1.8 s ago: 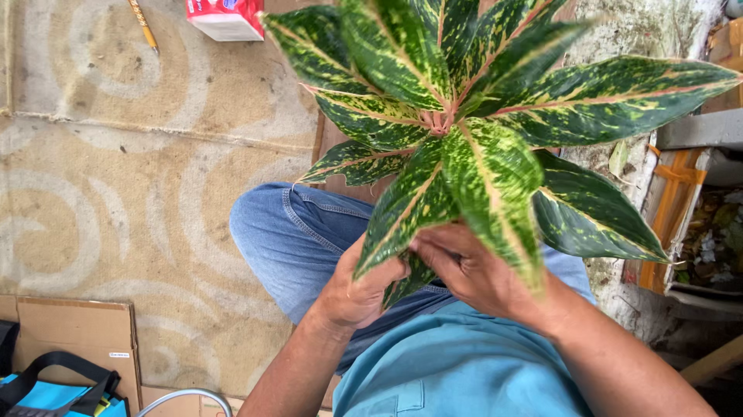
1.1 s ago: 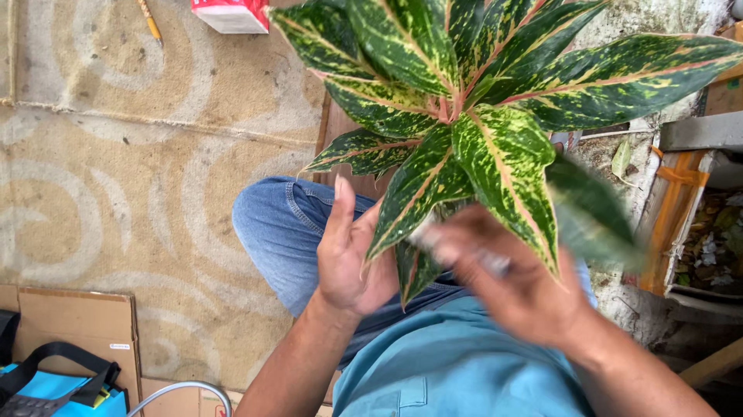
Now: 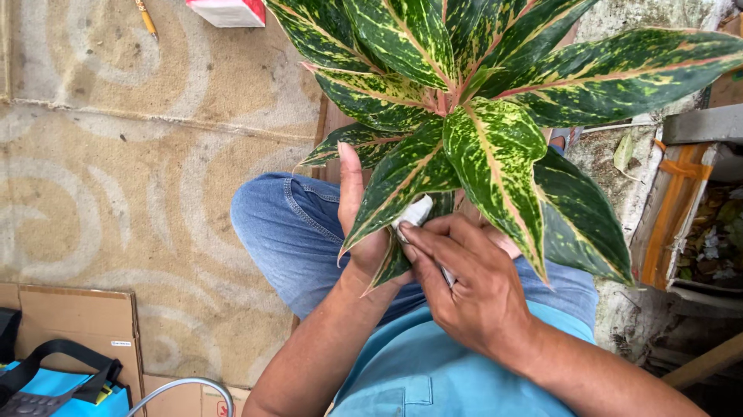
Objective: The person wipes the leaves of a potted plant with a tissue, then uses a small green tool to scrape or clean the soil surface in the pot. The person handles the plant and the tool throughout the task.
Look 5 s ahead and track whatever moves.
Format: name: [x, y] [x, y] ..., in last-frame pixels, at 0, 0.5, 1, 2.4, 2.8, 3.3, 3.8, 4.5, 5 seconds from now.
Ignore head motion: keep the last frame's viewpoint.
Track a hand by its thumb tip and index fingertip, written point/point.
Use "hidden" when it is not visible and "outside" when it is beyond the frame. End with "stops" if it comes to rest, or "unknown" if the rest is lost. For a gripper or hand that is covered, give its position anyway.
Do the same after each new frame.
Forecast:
crumpled white tissue: [414, 215] [382, 264] [458, 284] [451, 283] [457, 269] [456, 265] [482, 256] outside outside
left hand: [341, 149]/[426, 138] [340, 142]/[429, 131] [401, 245]/[433, 236] [433, 253]/[438, 232] [451, 271]/[451, 241] [428, 265]/[431, 232] [427, 264]/[432, 262] [390, 210]/[394, 188] [410, 210]/[413, 193]
right hand: [414, 254]/[404, 227] [391, 314]/[374, 285] [496, 274]/[462, 268] [470, 272]/[467, 256] [472, 264]/[473, 254] [451, 277]/[459, 235] [485, 254]/[477, 233] outside outside

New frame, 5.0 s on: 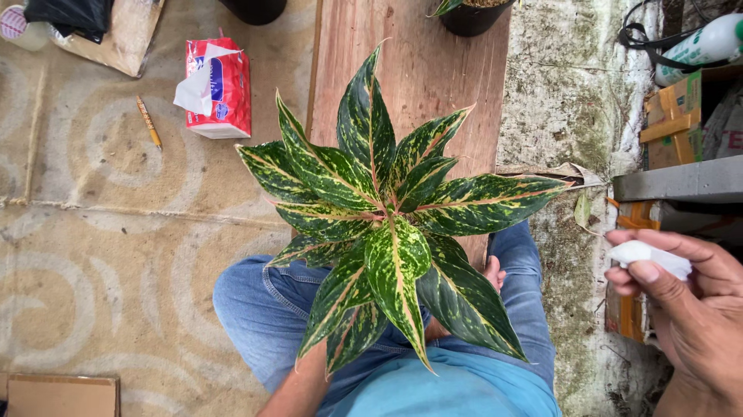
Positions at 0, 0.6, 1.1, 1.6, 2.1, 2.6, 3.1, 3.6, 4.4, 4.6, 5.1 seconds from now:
potted plant with variegated leaves: [390, 214] [391, 226] [380, 230] [380, 230] [378, 237] [377, 232] [376, 229] [377, 231] [374, 227] [369, 221] [372, 219]
crumpled white tissue: [648, 257] [634, 226] [669, 198] [433, 250] [396, 268] [377, 252] [370, 247] [368, 244] [341, 283] [357, 254] [346, 269]
left hand: [374, 285]/[376, 268] [375, 282]/[379, 270] [298, 375]/[316, 343] [342, 345]/[366, 315] [370, 313]/[390, 288] [377, 332]/[382, 301] [382, 329]/[387, 278] [369, 327]/[382, 267] [357, 306]/[367, 257] [360, 313]/[365, 253] [354, 321]/[359, 271]
right hand: [646, 264]/[644, 237] [635, 235]/[643, 221] [669, 205]/[665, 191] [453, 260]/[445, 227] [417, 296]/[412, 265] [394, 275]/[387, 249] [382, 273]/[375, 243] [385, 255]/[379, 234] [365, 296]/[355, 277] [363, 266]/[361, 241] [354, 289]/[351, 268]

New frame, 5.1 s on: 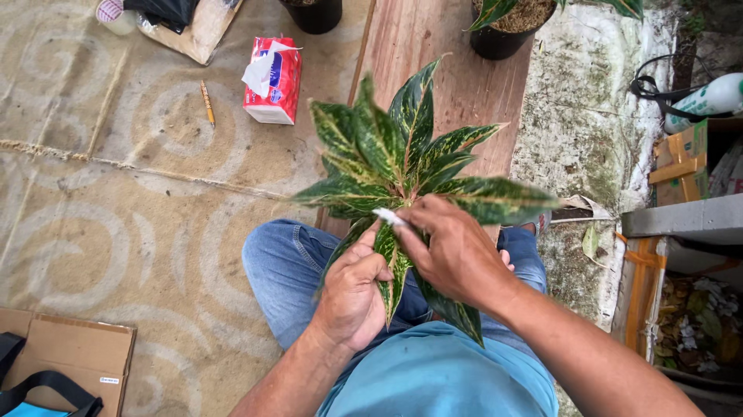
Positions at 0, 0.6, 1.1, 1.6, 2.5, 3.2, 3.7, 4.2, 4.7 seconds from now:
crumpled white tissue: [389, 217] [398, 221] [390, 238] [379, 265] [425, 233] [404, 208] [388, 259] [407, 207] [382, 270]
left hand: [387, 270]/[396, 228] [388, 271]/[398, 243] [360, 236]/[394, 220] [306, 206]/[397, 196] [391, 259]/[399, 213] [381, 235]/[403, 208] [374, 225]/[403, 199] stops
right hand: [395, 232]/[392, 219] [402, 232]/[397, 219] [400, 250]/[390, 233] [399, 287]/[389, 263] [440, 249]/[426, 228] [416, 219]/[410, 205] [404, 282]/[397, 261] [421, 223]/[415, 206] [395, 292]/[388, 271]

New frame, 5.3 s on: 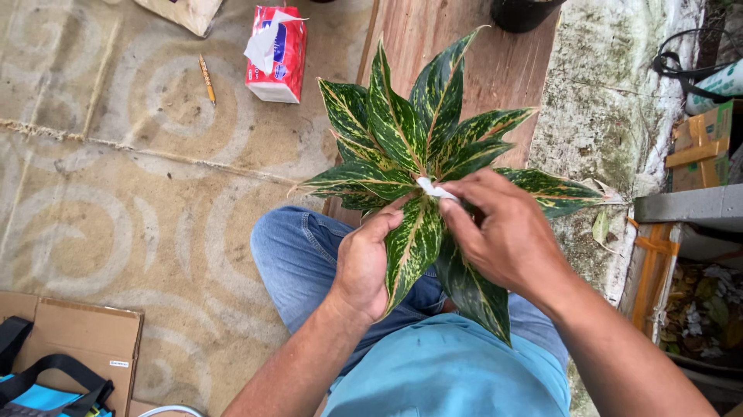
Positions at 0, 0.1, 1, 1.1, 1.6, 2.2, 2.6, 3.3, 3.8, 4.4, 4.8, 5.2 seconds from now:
potted plant with variegated leaves: [425, 178] [424, 178] [429, 180] [432, 178] [432, 179] [428, 182] [426, 183] [425, 179] [434, 171] [434, 171] [437, 168] [431, 173]
crumpled white tissue: [433, 189] [427, 189] [402, 222] [401, 227] [390, 277] [430, 198] [410, 239] [392, 328] [451, 267] [536, 187] [435, 176] [424, 184]
left hand: [396, 213]/[422, 189] [396, 215]/[421, 190] [353, 187]/[432, 186] [351, 184]/[433, 186] [371, 185]/[437, 186] [408, 229]/[430, 198] [357, 188]/[425, 184] [340, 181]/[426, 177] [365, 266]/[384, 250] [327, 228]/[355, 233] [394, 181]/[426, 187] [412, 251]/[438, 199]
right hand: [446, 203]/[442, 189] [437, 204]/[437, 191] [416, 239]/[413, 222] [414, 247]/[411, 227] [405, 300]/[396, 281] [435, 209]/[433, 194] [421, 259]/[418, 239] [399, 341]/[395, 309] [471, 280]/[457, 261] [544, 214]/[537, 183] [444, 191]/[442, 175] [437, 204]/[439, 186]

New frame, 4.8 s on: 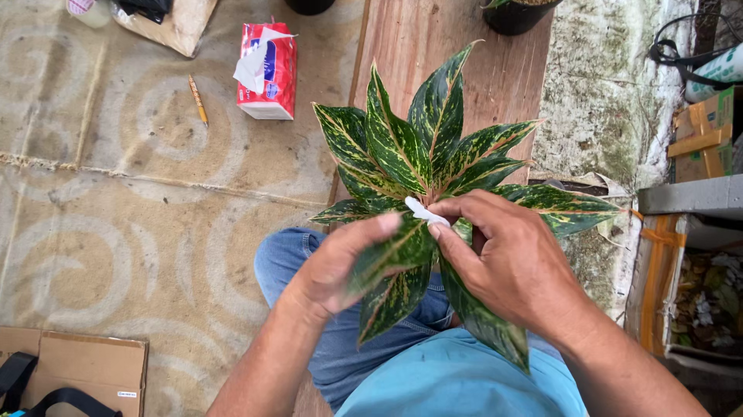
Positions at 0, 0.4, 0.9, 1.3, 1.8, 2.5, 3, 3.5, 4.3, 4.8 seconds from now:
crumpled white tissue: [426, 213] [415, 215] [424, 208] [399, 233] [389, 246] [411, 222] [416, 225] [403, 236] [378, 320] [378, 335]
left hand: [383, 216]/[417, 217] [406, 288]/[431, 227] [407, 291]/[428, 225] [406, 297]/[425, 234] [401, 297]/[423, 238] [387, 301]/[408, 230] [389, 300]/[408, 233] [394, 302]/[412, 228] [320, 229]/[416, 221] [319, 229]/[413, 220]
right hand: [437, 231]/[433, 210] [430, 236]/[431, 216] [435, 232]/[430, 211] [414, 253]/[404, 234] [409, 266]/[401, 244] [430, 238]/[427, 223] [435, 243]/[429, 224] [426, 261]/[420, 237] [395, 351]/[383, 324] [391, 366]/[383, 335]

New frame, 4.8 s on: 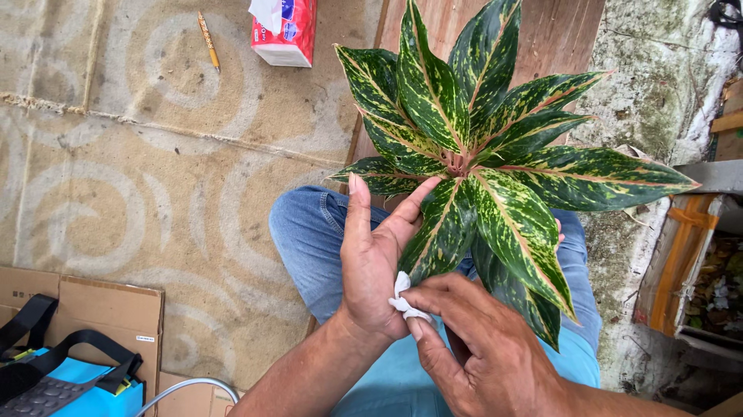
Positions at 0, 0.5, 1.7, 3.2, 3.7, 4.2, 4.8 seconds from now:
potted plant with variegated leaves: [461, 167] [465, 164] [459, 164] [463, 182] [482, 164] [482, 164] [478, 168]
crumpled white tissue: [405, 299] [467, 184] [547, 366] outside [506, 225] [506, 193] [479, 177]
left hand: [347, 182]/[450, 180] [431, 244]/[446, 191] [291, 191]/[326, 186] [406, 277]/[408, 252] [400, 319]/[405, 281] [454, 286]/[447, 239] [477, 239]/[478, 210]
right hand: [416, 332]/[410, 300] [479, 211]/[473, 190] [621, 388]/[573, 362] outside [527, 259]/[522, 223] [518, 223]/[523, 189] [496, 202]/[493, 178]

